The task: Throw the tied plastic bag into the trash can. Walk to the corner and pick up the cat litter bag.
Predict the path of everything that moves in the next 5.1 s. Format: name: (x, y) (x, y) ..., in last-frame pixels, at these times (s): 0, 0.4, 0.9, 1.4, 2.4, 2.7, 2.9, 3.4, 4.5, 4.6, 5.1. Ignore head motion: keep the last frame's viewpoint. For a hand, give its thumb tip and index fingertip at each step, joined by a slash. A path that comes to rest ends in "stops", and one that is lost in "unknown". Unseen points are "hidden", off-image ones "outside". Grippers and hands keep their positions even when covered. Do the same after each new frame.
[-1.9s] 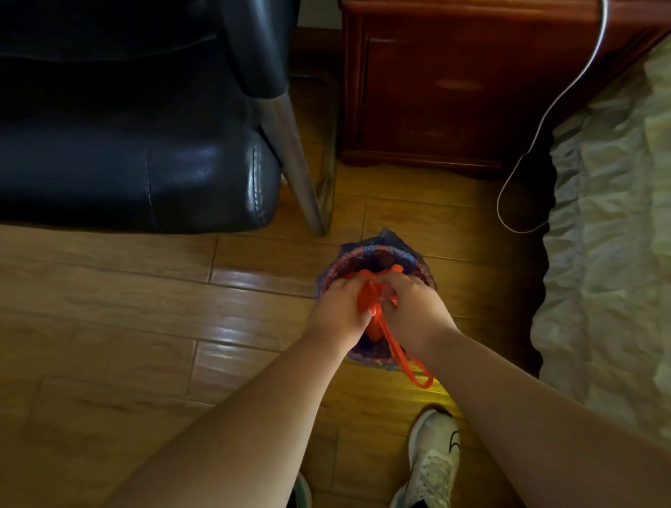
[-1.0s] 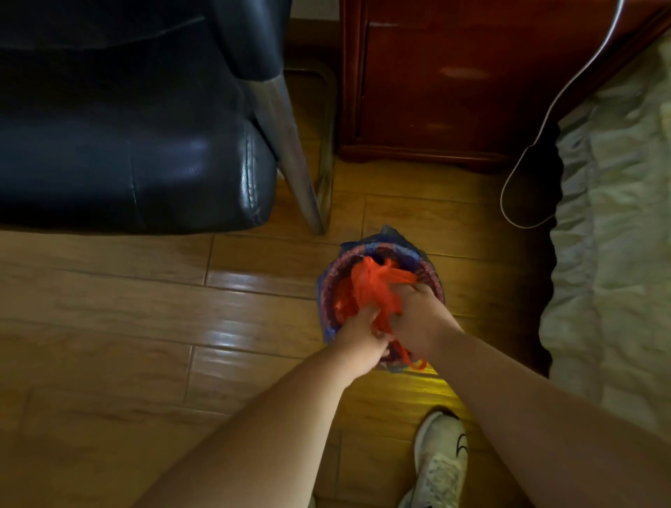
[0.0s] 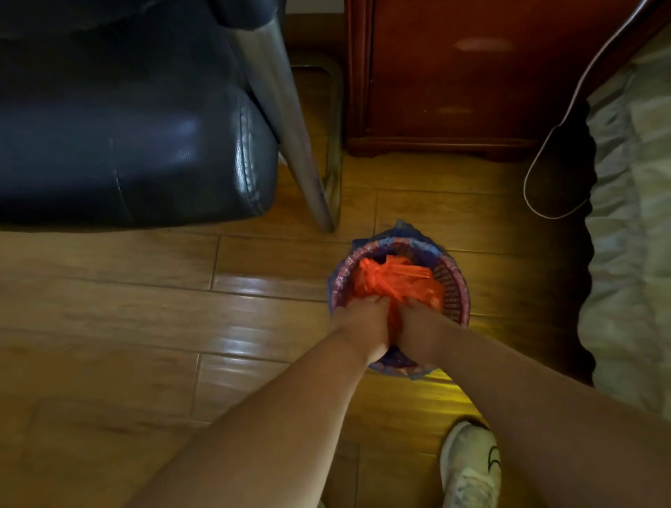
red plastic bag: (396, 286) (455, 357) (455, 357) hidden hidden hidden hidden hidden hidden hidden hidden
left hand: (386, 331)/(388, 307) (438, 249)/(415, 237) unknown
right hand: (396, 323)/(390, 328) (476, 237)/(466, 223) unknown

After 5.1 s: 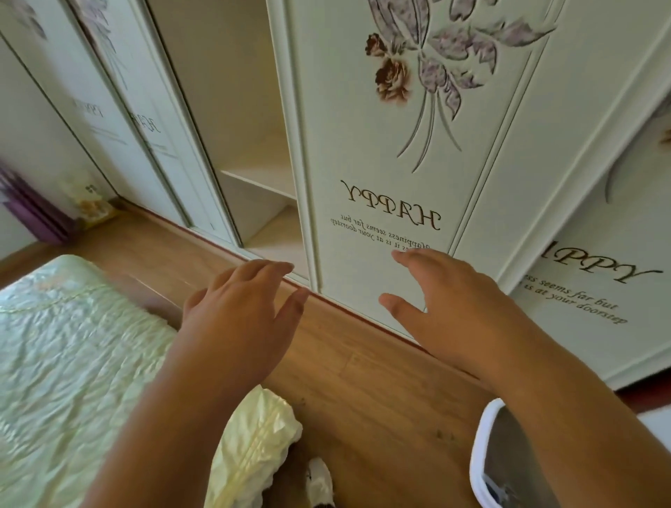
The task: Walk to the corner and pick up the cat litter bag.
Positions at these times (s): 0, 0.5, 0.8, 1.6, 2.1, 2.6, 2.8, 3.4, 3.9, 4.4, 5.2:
left hand: (306, 285)/(296, 256) (275, 198)/(266, 186) (227, 167)/(219, 160) (202, 129)/(182, 128) (169, 130)/(153, 132) (96, 107)/(84, 107) (84, 102)/(72, 103) (43, 87)/(32, 89) outside outside outside
right hand: (383, 289)/(394, 243) (323, 199)/(331, 172) (269, 171)/(275, 148) (226, 128)/(214, 113) (194, 126)/(183, 115) (120, 107)/(114, 97) (106, 101)/(101, 92) (61, 85)/(52, 79) (19, 74)/(17, 67) (4, 65)/(4, 60) outside

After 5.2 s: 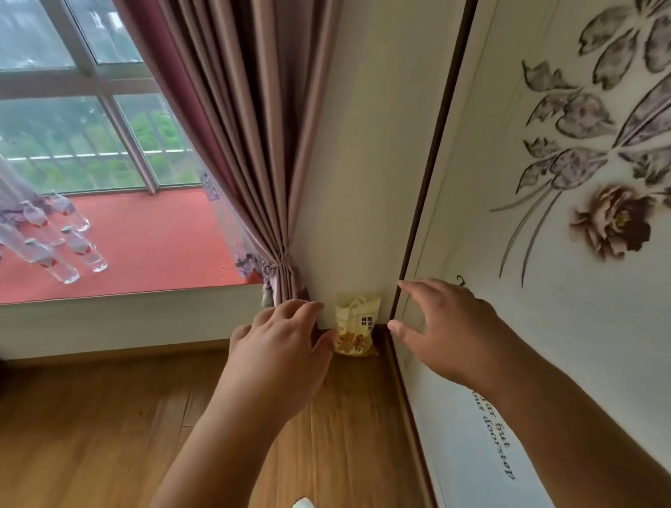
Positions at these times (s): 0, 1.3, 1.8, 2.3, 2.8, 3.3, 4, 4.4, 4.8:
yellow cat litter bag: (356, 326) (356, 326) (356, 326) (356, 326) (348, 329) (348, 332) (362, 282) (373, 225) (384, 211)
left hand: (336, 323)/(325, 292) (338, 209)/(335, 204) (332, 261)/(333, 261) (340, 294)/(337, 291) (337, 307)/(337, 305) (335, 312)/(337, 309) (350, 232)/(350, 235) (357, 157)/(358, 157) (370, 130)/(372, 131)
right hand: (390, 314)/(401, 271) (356, 204)/(364, 196) (359, 264)/(366, 254) (357, 300)/(363, 285) (355, 312)/(352, 309) (351, 313)/(351, 308) (364, 232)/(363, 232) (373, 161)/(376, 156) (385, 131)/(387, 135)

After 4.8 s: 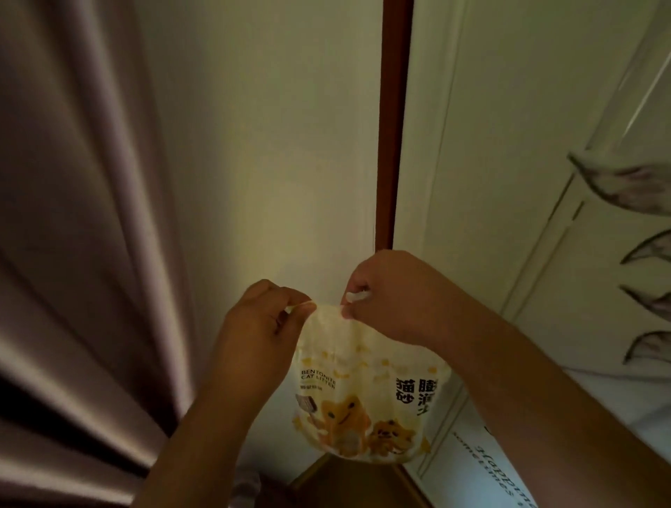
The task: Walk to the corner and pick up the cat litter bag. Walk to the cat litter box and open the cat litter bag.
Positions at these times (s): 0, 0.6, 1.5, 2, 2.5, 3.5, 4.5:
yellow cat litter bag: (365, 388) (374, 447) outside hidden hidden hidden hidden
left hand: (307, 304)/(311, 305) (379, 321)/(385, 326) outside unknown
right hand: (340, 304)/(342, 303) (422, 352)/(425, 353) unknown

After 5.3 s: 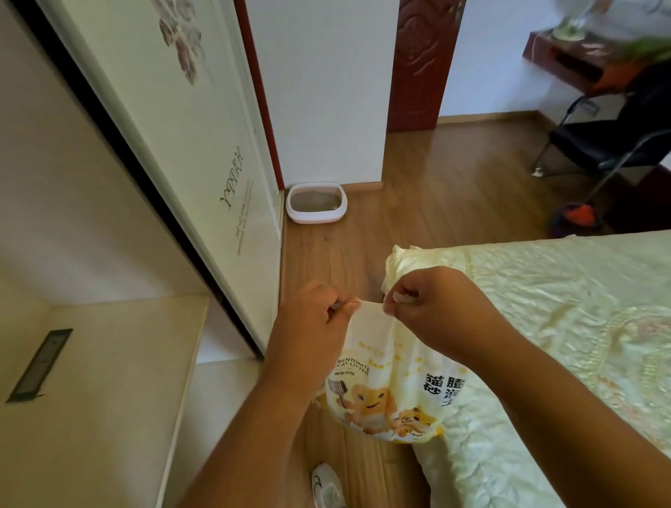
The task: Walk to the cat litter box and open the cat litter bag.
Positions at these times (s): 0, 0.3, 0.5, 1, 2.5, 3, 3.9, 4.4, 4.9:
yellow cat litter bag: (388, 375) (360, 280) (350, 235) (358, 172) (319, 115) (320, 106) (338, 126) (341, 158) (341, 186)
left hand: (353, 296)/(351, 301) (340, 228)/(333, 238) (331, 190)/(327, 198) (330, 141)/(331, 142) (306, 100)/(306, 103) (309, 93)/(310, 96) (330, 119)/(331, 121) (336, 153)/(336, 155) (337, 182)/(337, 184)
right hand: (389, 300)/(387, 310) (369, 234)/(372, 242) (357, 197)/(356, 202) (350, 141)/(353, 147) (318, 103)/(321, 103) (321, 96)/(324, 99) (339, 120)/(339, 123) (344, 155)/(344, 157) (344, 182)/(344, 184)

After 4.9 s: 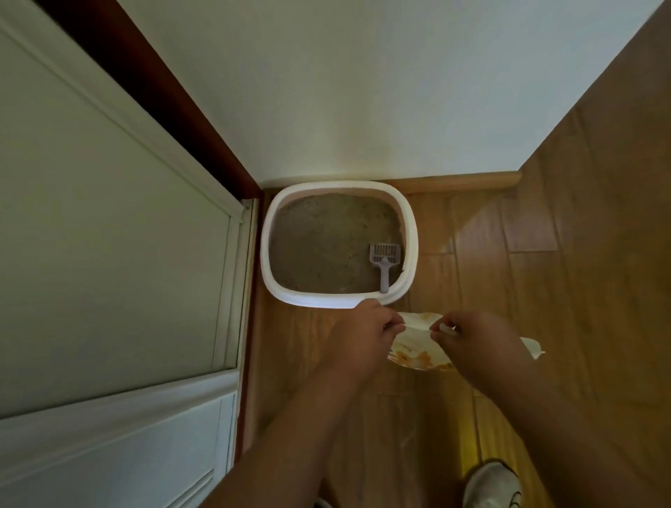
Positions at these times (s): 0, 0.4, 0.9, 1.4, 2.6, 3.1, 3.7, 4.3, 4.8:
yellow cat litter bag: (419, 342) (412, 336) (416, 336) (431, 344) (427, 328) (436, 337) (429, 334) (429, 339) (434, 333)
left hand: (402, 322)/(403, 319) (392, 292)/(393, 289) (400, 283)/(403, 272) (426, 305)/(430, 276) (391, 285)/(393, 291) (484, 335)/(455, 307) (420, 320)/(419, 316) (427, 318)/(421, 314) (448, 308)/(440, 298)
right hand: (433, 329)/(433, 323) (417, 297)/(416, 298) (422, 282)/(422, 276) (430, 295)/(425, 274) (468, 288)/(481, 296) (446, 285)/(451, 299) (445, 291)/(435, 277) (445, 302)/(450, 296) (459, 289)/(469, 282)

